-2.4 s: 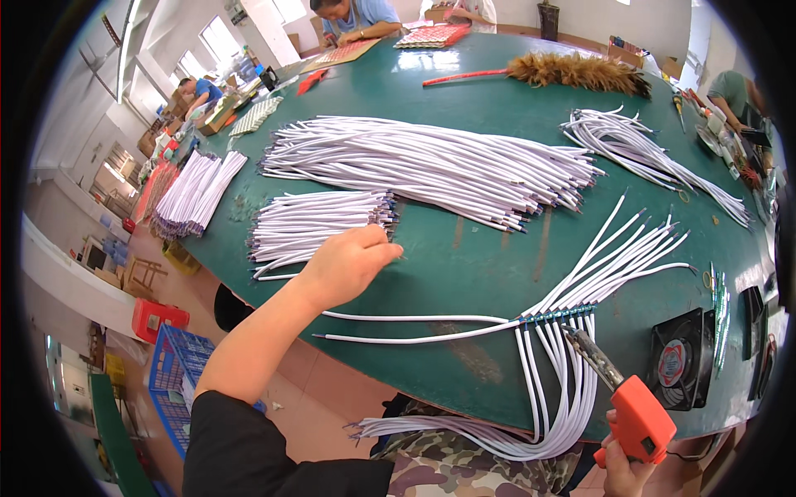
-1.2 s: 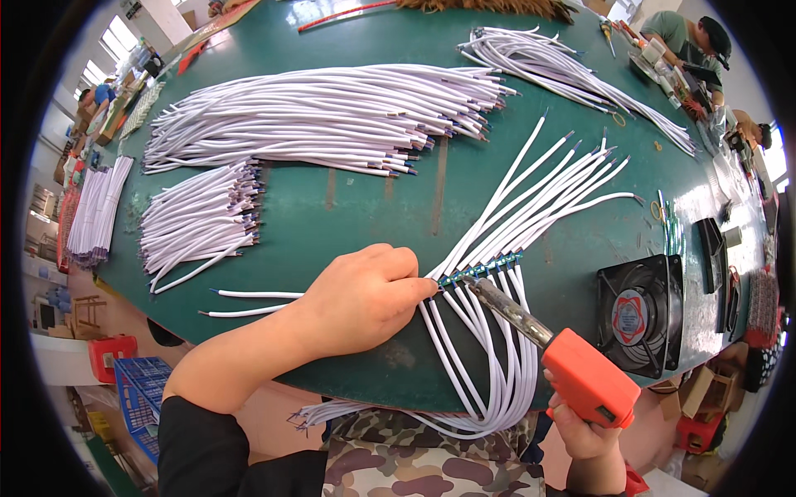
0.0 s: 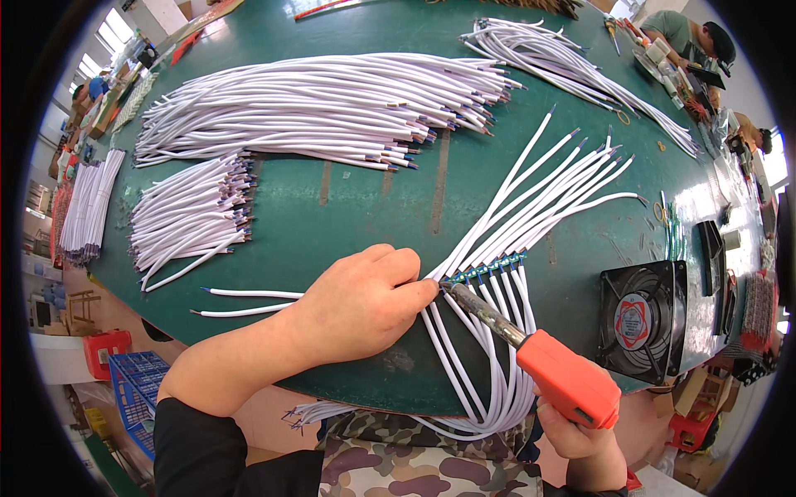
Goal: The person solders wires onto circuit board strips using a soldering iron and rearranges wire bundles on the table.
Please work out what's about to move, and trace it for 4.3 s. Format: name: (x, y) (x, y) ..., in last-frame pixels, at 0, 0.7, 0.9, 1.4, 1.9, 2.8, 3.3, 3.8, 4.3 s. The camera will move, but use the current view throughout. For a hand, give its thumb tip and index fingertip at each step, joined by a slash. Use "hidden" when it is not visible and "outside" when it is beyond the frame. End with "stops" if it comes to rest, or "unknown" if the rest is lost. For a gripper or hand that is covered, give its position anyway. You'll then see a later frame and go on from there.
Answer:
orange soldering gun: (560, 373) (553, 377) (553, 377) (583, 373) (591, 375) (601, 372) (590, 376) (584, 376) (587, 366)
short white wire: (192, 266) (192, 266) (192, 266) (192, 266) (192, 266) (148, 295) (176, 283) (368, 260) hidden
left hand: (405, 303)/(430, 290) (405, 304)/(430, 291) (405, 304)/(428, 291) (408, 302)/(430, 290) (413, 300)/(432, 287) (224, 268)/(221, 248) (281, 249)/(305, 223) (368, 266)/(380, 246) (418, 290)/(441, 281)
right hand: (543, 404)/(542, 382) (538, 405)/(543, 385) (536, 405)/(542, 386) (550, 411)/(556, 384) (566, 413)/(582, 369) (567, 408)/(587, 368) (558, 411)/(575, 375) (564, 414)/(576, 376) (563, 406)/(580, 367)

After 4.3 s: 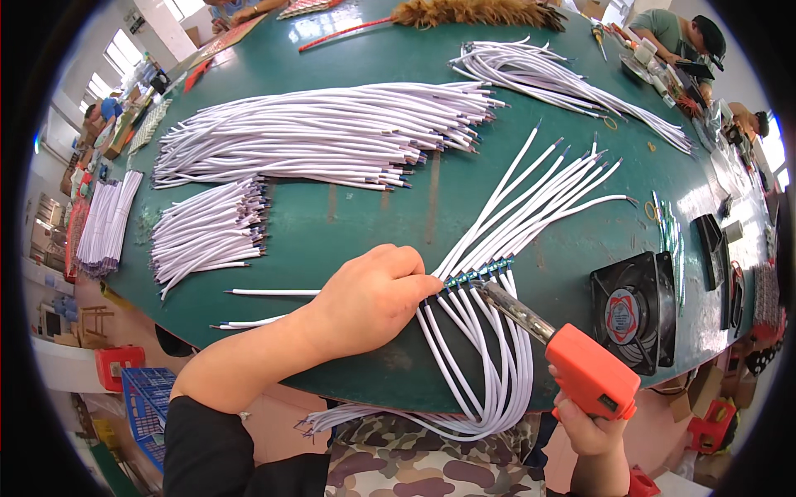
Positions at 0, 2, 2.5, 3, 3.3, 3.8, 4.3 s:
orange soldering gun: (582, 364) (556, 365) (553, 368) (551, 368) (549, 367) (570, 367) (578, 372)
right hand: (560, 405)/(574, 364) (545, 399)/(547, 374) (542, 399)/(545, 369) (536, 397)/(547, 362) (531, 397)/(553, 352) (543, 410)/(559, 373) (548, 418)/(569, 378)

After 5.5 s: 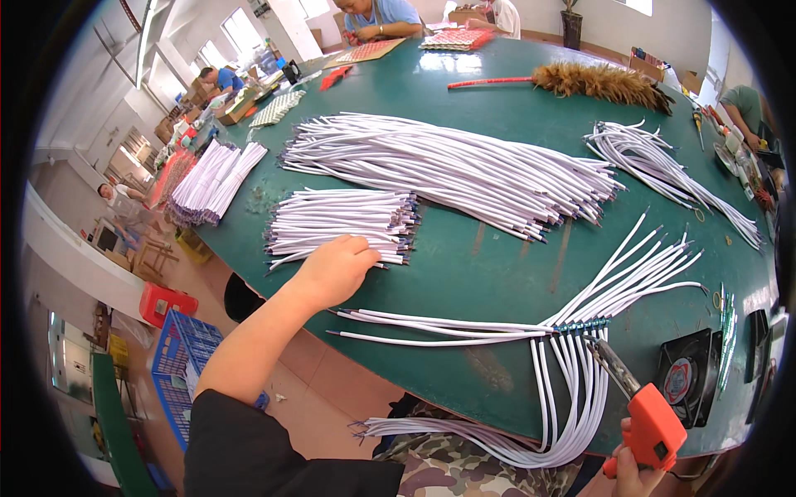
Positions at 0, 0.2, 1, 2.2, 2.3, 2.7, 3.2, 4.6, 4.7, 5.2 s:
orange soldering gun: (650, 419) (651, 420) (644, 426) (629, 411) (628, 411) (624, 412) (621, 412) (645, 430) (645, 432) (660, 431)
short white wire: (296, 258) (299, 258) (552, 329) hidden hidden hidden hidden hidden hidden (470, 322)
left hand: (363, 267)/(372, 260) (369, 270)/(385, 263) (543, 333)/(558, 316) (541, 338)/(556, 333) (540, 339)/(556, 332) (538, 338)/(555, 332) (539, 337)/(556, 331) (541, 335)/(554, 330) (542, 334)/(556, 329) (412, 310)/(422, 300)
right hand: (618, 448)/(646, 410) (617, 449)/(646, 410) (612, 460)/(635, 424) (611, 438)/(618, 422) (611, 437)/(616, 422) (610, 436)/(616, 421) (598, 442)/(629, 400) (610, 464)/(629, 438) (612, 464)/(624, 446) (632, 460)/(657, 423)

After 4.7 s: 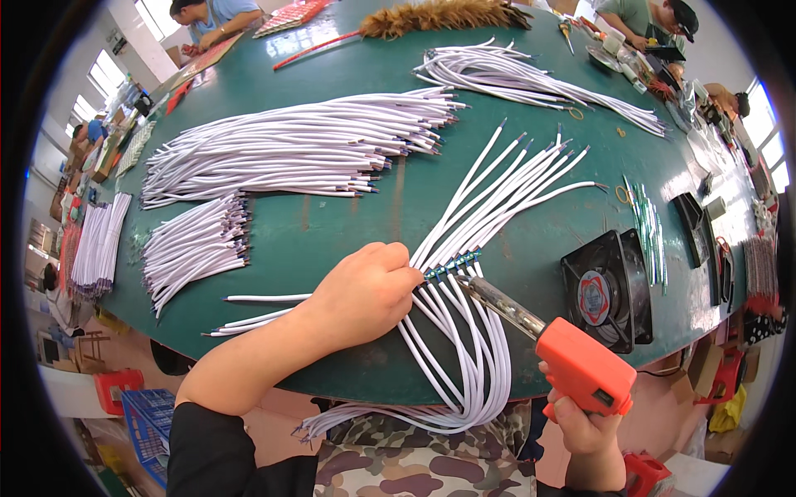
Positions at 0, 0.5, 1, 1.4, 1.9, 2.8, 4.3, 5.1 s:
orange soldering gun: (576, 360) (596, 354) (586, 353) (585, 356) (577, 362) (562, 346) (542, 344) (536, 345)
short white wire: hidden hidden hidden (230, 234) (327, 266) hidden hidden hidden
left hand: (404, 289)/(417, 279) (265, 309)/(271, 295) (233, 257)/(233, 245) (232, 259)/(234, 247) (328, 274)/(353, 257) (412, 287)/(428, 277) stops
right hand: (549, 405)/(556, 381) (574, 393)/(588, 347) (562, 393)/(577, 346) (560, 393)/(573, 348) (564, 399)/(577, 356) (546, 385)/(552, 348) (524, 388)/(543, 338) (521, 378)/(542, 331)

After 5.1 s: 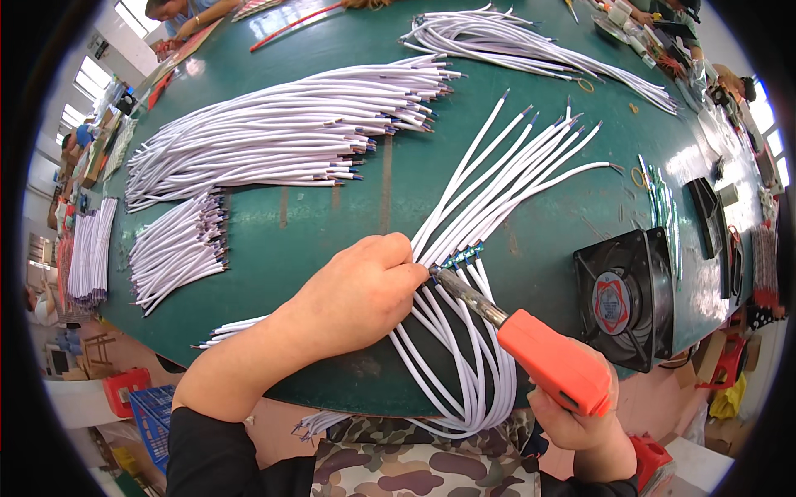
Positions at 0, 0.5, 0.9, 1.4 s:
orange soldering gun: (544, 355) (548, 356) (569, 357) (584, 364)
right hand: (526, 389)/(551, 343) (530, 395)/(554, 345) (539, 408)/(562, 361) (562, 408)/(573, 367)

